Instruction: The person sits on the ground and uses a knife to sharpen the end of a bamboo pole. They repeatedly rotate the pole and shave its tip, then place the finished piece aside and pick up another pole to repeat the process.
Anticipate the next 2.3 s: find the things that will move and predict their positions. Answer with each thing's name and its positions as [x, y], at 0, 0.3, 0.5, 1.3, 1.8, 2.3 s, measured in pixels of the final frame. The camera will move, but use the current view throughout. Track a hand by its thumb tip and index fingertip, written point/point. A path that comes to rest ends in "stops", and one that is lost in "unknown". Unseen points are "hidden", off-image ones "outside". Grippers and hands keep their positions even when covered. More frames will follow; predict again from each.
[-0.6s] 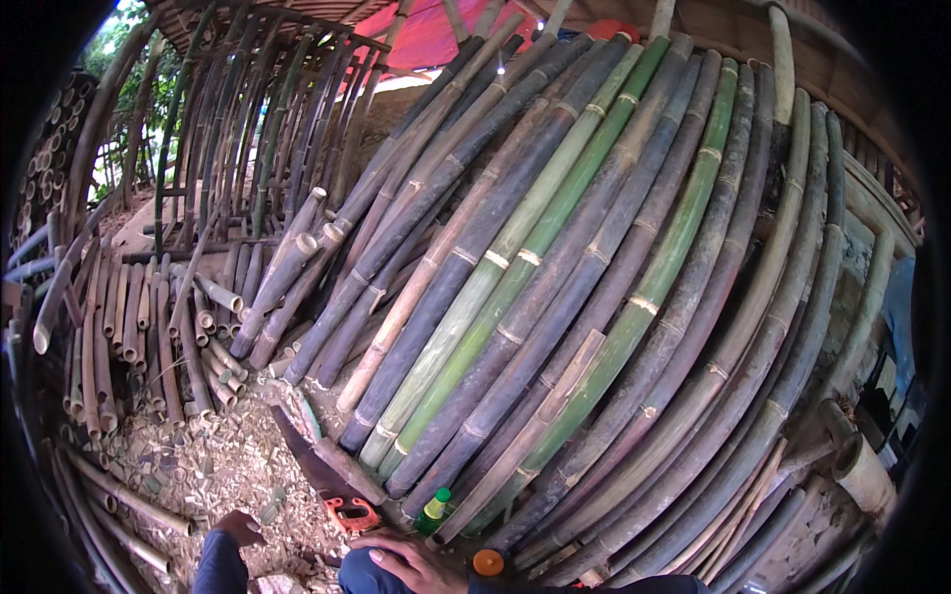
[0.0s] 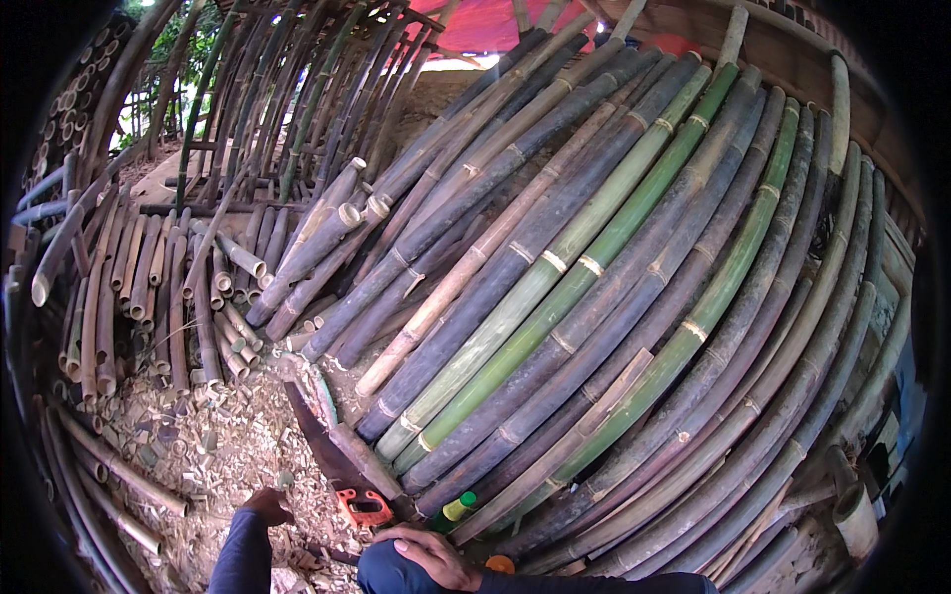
left hand: [294, 523]/[285, 505] [296, 523]/[286, 505] [295, 522]/[285, 504] [278, 508]/[259, 481] [233, 505]/[203, 484] [258, 527]/[214, 495]
right hand: [399, 543]/[379, 539] [398, 542]/[379, 539] [397, 543]/[378, 540] [426, 389]/[443, 360] [472, 328]/[485, 297] [451, 322]/[467, 282]

